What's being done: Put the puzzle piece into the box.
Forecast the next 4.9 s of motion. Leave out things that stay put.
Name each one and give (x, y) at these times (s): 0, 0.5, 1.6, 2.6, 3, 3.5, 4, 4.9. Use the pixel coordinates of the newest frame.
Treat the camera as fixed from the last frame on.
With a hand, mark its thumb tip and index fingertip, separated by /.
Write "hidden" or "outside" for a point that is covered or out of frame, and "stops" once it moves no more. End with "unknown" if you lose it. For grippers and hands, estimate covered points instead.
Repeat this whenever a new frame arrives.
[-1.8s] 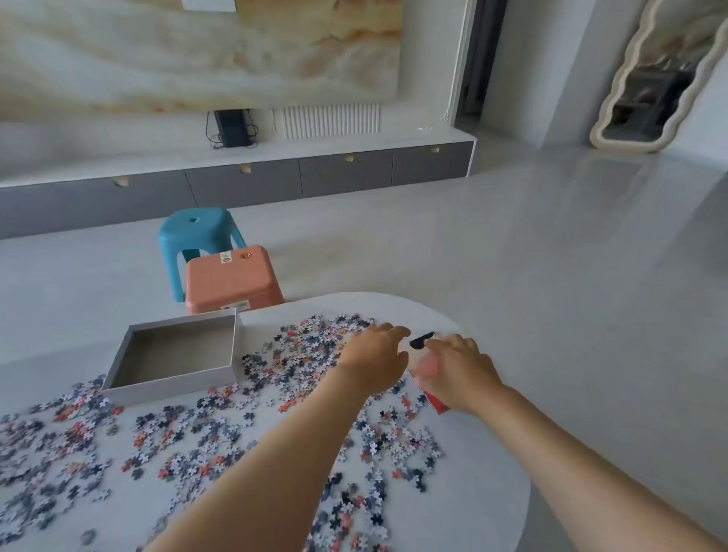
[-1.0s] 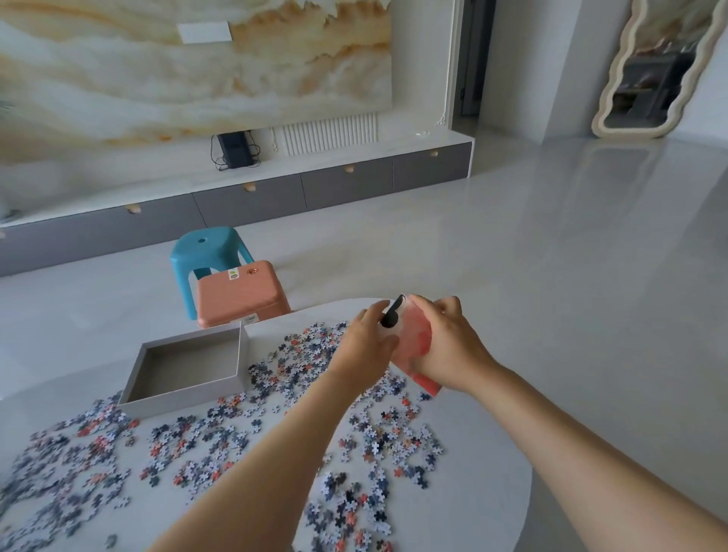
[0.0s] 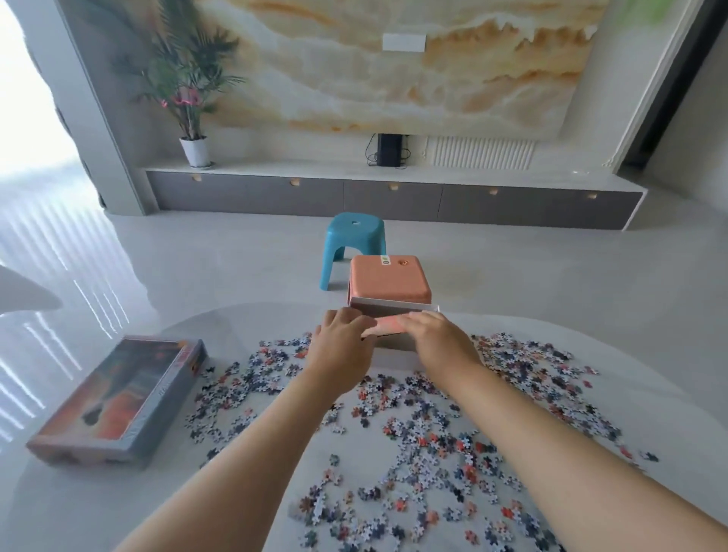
red picture card: (388, 326) (394, 347) stops
handful of puzzle pieces: hidden hidden (420, 428) (395, 341) hidden hidden hidden hidden
handful of puzzle pieces: hidden hidden hidden hidden hidden (401, 415) (401, 417) (394, 344)
left hand: (374, 330)/(375, 316) (385, 362)/(384, 342) (409, 440)/(417, 415) (377, 343)/(386, 337) (374, 345)/(383, 343) (395, 417)/(401, 388) (389, 422)/(391, 405) (381, 341)/(382, 334)
right hand: (431, 335)/(399, 307) (401, 356)/(397, 345) (423, 447)/(412, 403) (411, 341)/(403, 333) (418, 352)/(407, 348) (414, 418)/(399, 381) (403, 425)/(398, 399) (414, 346)/(405, 333)

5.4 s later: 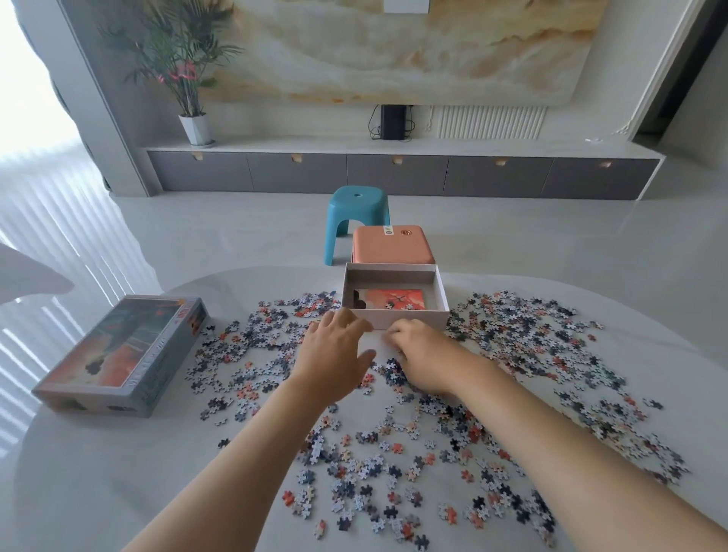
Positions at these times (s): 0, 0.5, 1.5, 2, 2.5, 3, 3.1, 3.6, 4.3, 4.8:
handful of puzzle pieces: hidden (402, 387) (402, 380) (400, 294) (400, 304) hidden hidden hidden hidden hidden
handful of puzzle pieces: hidden hidden hidden hidden hidden hidden hidden (424, 388) (417, 383) (421, 351)
left hand: (376, 346)/(371, 323) (373, 400)/(376, 358) (390, 386)/(390, 376) (381, 299)/(381, 295) (388, 300)/(394, 300) (416, 386)/(422, 355) (418, 384)/(424, 360) (402, 398)/(407, 368) (403, 386)/(407, 379) (401, 347)/(400, 344)
right hand: (407, 352)/(381, 339) (440, 395)/(425, 355) (413, 387)/(405, 367) (417, 295)/(411, 285) (418, 298)/(408, 295) (466, 363)/(444, 333) (469, 368)/(437, 336) (437, 413)/(442, 363) (418, 399)/(414, 367) (426, 353)/(418, 348)

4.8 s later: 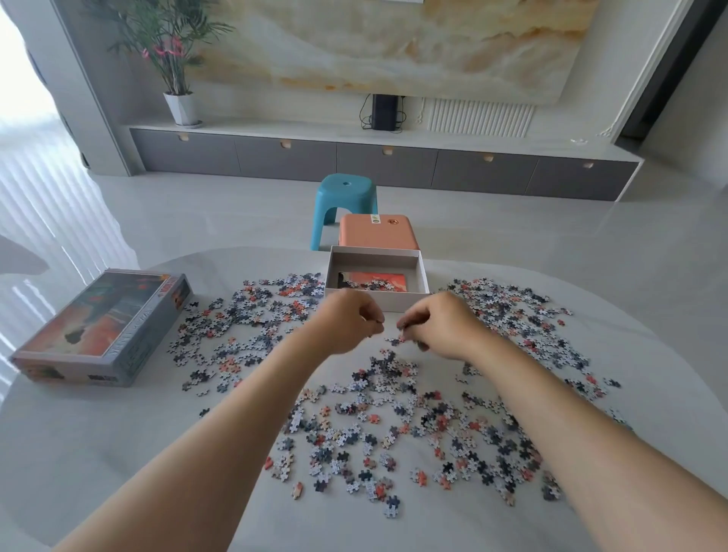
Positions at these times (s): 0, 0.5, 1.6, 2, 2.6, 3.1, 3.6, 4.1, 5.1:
open white puzzle box: (377, 278) (377, 278) (377, 278) (377, 278) (377, 278) (385, 313) (390, 319) stops
handful of puzzle pieces: (400, 330) (383, 273) hidden hidden hidden hidden hidden hidden hidden
handful of puzzle pieces: hidden hidden hidden hidden hidden hidden (402, 403) (390, 393) (408, 329)
left hand: (382, 327)/(380, 323) (357, 280)/(360, 271) (380, 381)/(381, 349) (377, 401)/(374, 349) (360, 324)/(357, 278) (371, 341)/(374, 319) (388, 428)/(378, 370) (385, 411)/(381, 374) (388, 377)/(384, 371)
right hand: (405, 332)/(398, 328) (405, 270)/(397, 260) (402, 369)/(384, 342) (407, 383)/(388, 343) (421, 316)/(402, 276) (436, 335)/(408, 316) (418, 452)/(417, 374) (385, 416)/(391, 356) (421, 319)/(414, 312)

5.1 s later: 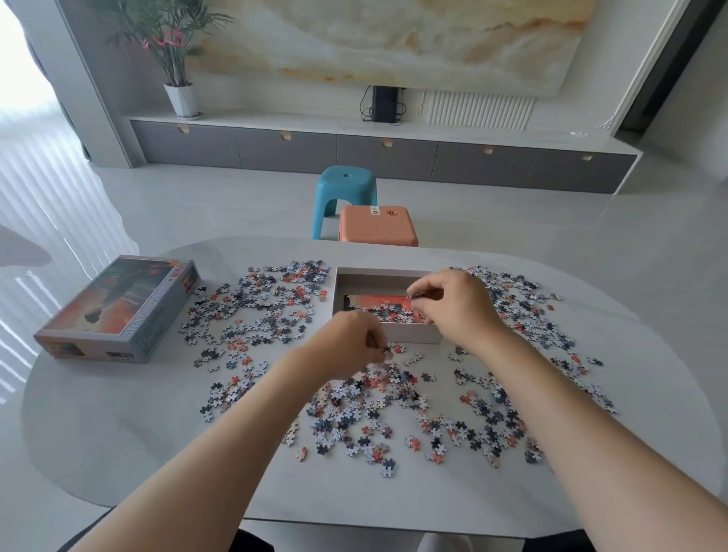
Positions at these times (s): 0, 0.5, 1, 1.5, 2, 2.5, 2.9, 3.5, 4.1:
handful of puzzle pieces: (404, 310) (389, 311) hidden hidden hidden hidden hidden hidden hidden
handful of puzzle pieces: hidden hidden (386, 377) (388, 371) (383, 365) (384, 341) (387, 289) hidden hidden
left hand: (385, 354)/(381, 348) (370, 293)/(370, 285) (380, 362)/(383, 338) (378, 385)/(376, 350) (379, 375)/(379, 355) (371, 344)/(374, 342) (370, 289)/(374, 282) (370, 385)/(373, 346) (347, 393)/(351, 347)
right hand: (416, 301)/(410, 294) (411, 298)/(402, 291) (395, 373)/(370, 352) (393, 390)/(395, 348) (376, 386)/(378, 354) (387, 345)/(385, 339) (404, 286)/(399, 278) (385, 389)/(382, 342) (380, 385)/(377, 355)

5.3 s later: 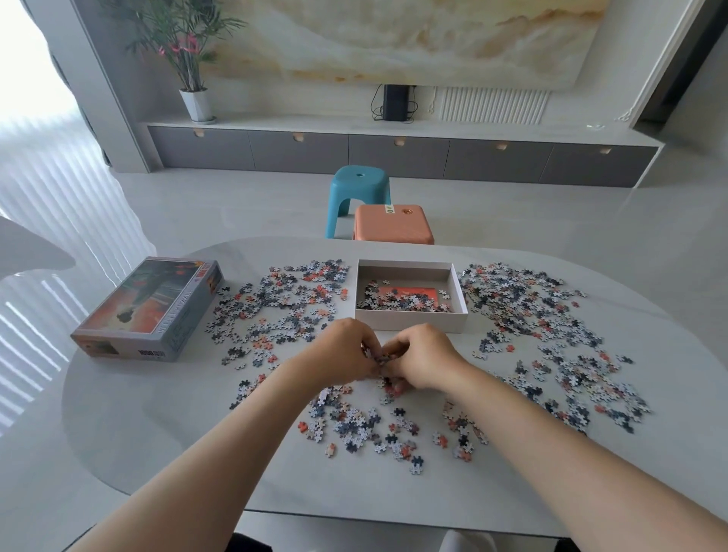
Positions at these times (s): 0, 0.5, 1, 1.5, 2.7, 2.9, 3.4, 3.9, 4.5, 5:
handful of puzzle pieces: (380, 357) (408, 279) hidden hidden hidden hidden hidden hidden hidden hidden
pile of loose puzzle pieces: (279, 305) (279, 305) (279, 305) (250, 299) (281, 313) (273, 324) (288, 387) hidden hidden hidden
handful of puzzle pieces: hidden hidden hidden hidden hidden hidden hidden (364, 359) (358, 357) (393, 289)
left hand: (380, 365)/(379, 356) (401, 290)/(397, 271) (345, 290)/(348, 269) (273, 307)/(250, 277) (286, 287)/(291, 269) (282, 306)/(292, 283) (308, 350)/(319, 328) (359, 372)/(359, 340) (343, 358)/(357, 349) (387, 297)/(391, 286)
right hand: (374, 374)/(378, 361) (420, 290)/(417, 273) (386, 304)/(364, 296) (277, 301)/(268, 271) (302, 279)/(312, 260) (293, 302)/(298, 281) (324, 371)/(302, 341) (358, 392)/(367, 325) (364, 364)/(359, 350) (398, 296)/(400, 295)

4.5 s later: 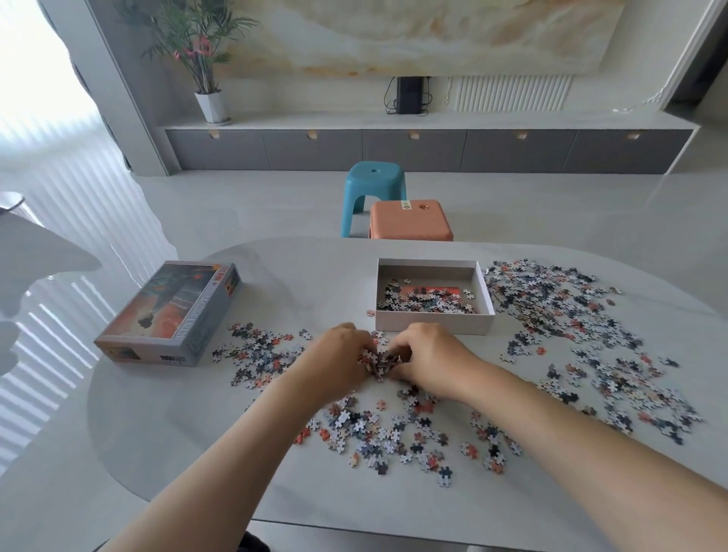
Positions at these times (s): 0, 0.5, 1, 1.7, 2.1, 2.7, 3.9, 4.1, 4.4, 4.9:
handful of puzzle pieces: (380, 361) (415, 291) (411, 296) hidden hidden hidden hidden hidden hidden hidden
handful of puzzle pieces: hidden hidden hidden (394, 370) (394, 370) (394, 370) (428, 283) (426, 295) hidden hidden
left hand: (364, 362)/(378, 352) (409, 299)/(413, 287) (386, 276)/(390, 271) (363, 342)/(371, 330) (390, 383)/(392, 339) (369, 402)/(373, 338) (418, 290)/(419, 279) (413, 300)/(418, 274) (394, 329)/(400, 316) (364, 379)/(387, 349)
right hand: (387, 369)/(381, 353) (421, 298)/(422, 296) (436, 286)/(426, 284) (415, 353)/(396, 338) (419, 358)/(401, 342) (405, 401)/(407, 340) (431, 287)/(427, 282) (436, 304)/(422, 280) (426, 325)/(406, 328) (430, 366)/(398, 350)

